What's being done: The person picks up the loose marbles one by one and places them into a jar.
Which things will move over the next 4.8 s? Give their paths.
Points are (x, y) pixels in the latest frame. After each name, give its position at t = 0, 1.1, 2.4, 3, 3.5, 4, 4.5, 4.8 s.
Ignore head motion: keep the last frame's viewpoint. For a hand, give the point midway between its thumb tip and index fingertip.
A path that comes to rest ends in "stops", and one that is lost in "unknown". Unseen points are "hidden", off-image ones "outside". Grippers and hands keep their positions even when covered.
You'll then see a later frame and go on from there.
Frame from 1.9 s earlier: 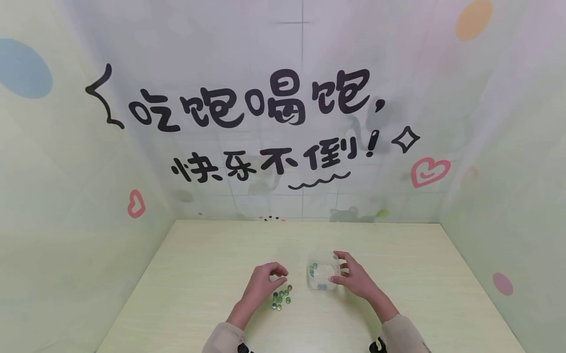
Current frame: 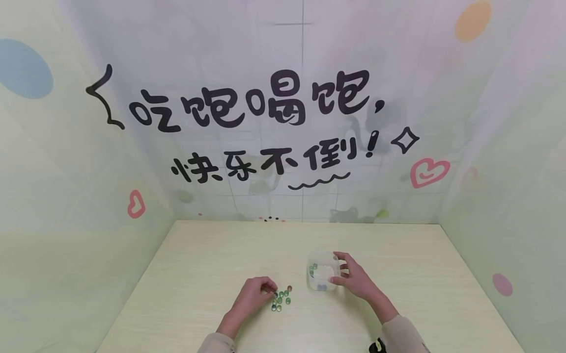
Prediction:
dark blue-green glass marble: (276, 294) (277, 291) (284, 281) (290, 277) (295, 274) (301, 271) (307, 271) (309, 271)
left hand: (269, 292) (270, 290) (275, 280) (283, 276) (287, 273) (293, 271) (299, 270) (302, 270)

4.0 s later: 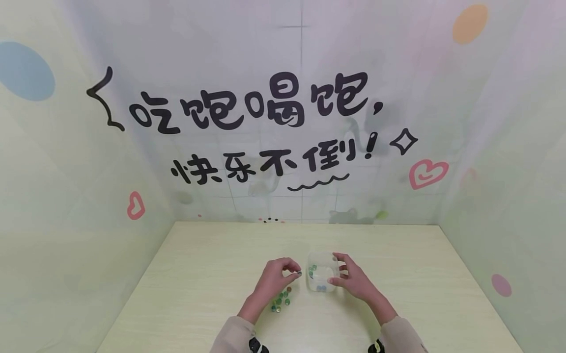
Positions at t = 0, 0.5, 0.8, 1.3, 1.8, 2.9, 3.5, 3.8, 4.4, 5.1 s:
dark blue-green glass marble: (300, 273) (306, 272) (309, 272) stops
left hand: (293, 272) (299, 271) (301, 271) (304, 271) (301, 270) (289, 274) (278, 279) (273, 284) (266, 292) (265, 303)

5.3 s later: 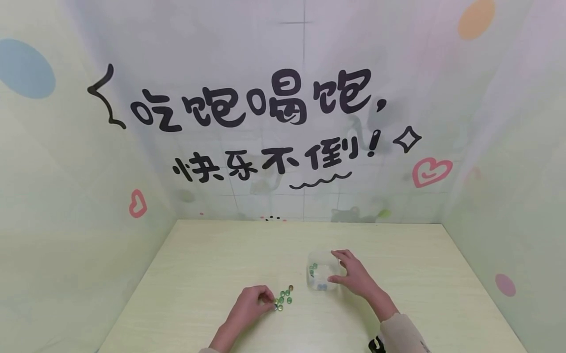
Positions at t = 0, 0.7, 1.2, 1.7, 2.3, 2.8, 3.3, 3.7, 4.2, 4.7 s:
clear green glass marble: (275, 307) (275, 307) (274, 306) (273, 303) (274, 299) (278, 295) (283, 289) (289, 283) (297, 278) (303, 274)
left hand: (268, 304) (268, 307) (267, 305) (267, 303) (267, 299) (270, 294) (275, 289) (282, 283) (289, 277) (294, 274)

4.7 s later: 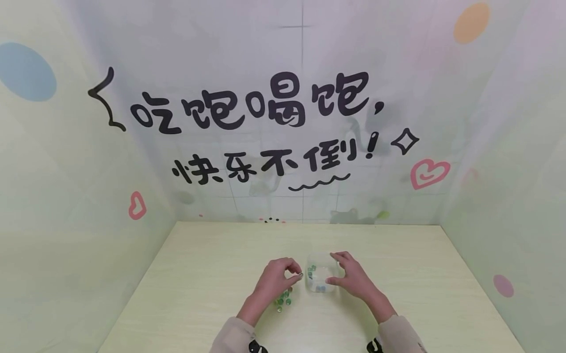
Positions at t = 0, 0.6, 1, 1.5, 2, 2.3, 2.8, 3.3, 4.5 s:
left hand: (293, 275) (299, 272) (302, 272) (301, 272) (297, 273) (293, 274) (286, 278) (281, 282) (271, 293)

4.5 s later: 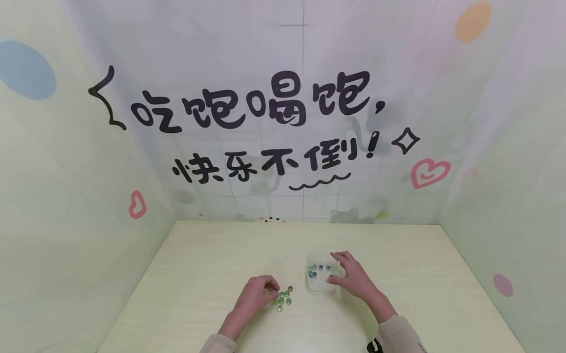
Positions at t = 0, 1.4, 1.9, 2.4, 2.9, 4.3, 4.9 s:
light green glass marble: (277, 301) (276, 300) (277, 298) (279, 293) (282, 287) (298, 274) (308, 271)
left hand: (271, 292) (269, 300) (269, 299) (271, 293) (274, 285) (291, 272) (300, 271)

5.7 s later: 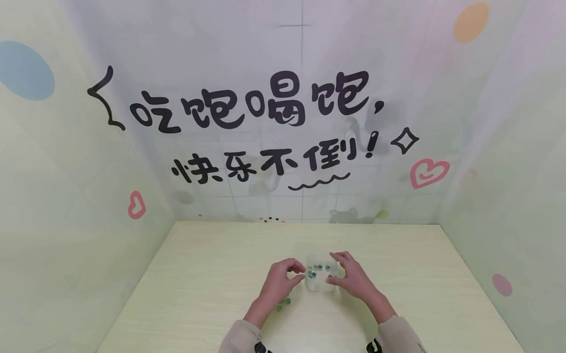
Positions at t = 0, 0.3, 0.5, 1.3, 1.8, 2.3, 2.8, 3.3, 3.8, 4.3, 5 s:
yellow-green glass marble: (279, 308) (279, 308) (279, 308) (279, 308) (279, 308) (279, 308) (279, 308) (279, 307) (281, 304) (283, 299) (288, 291)
left hand: (297, 272) (289, 275) (284, 279) (274, 295) (272, 304) (273, 306) (273, 307) (272, 305) (274, 303) (276, 300) (281, 290)

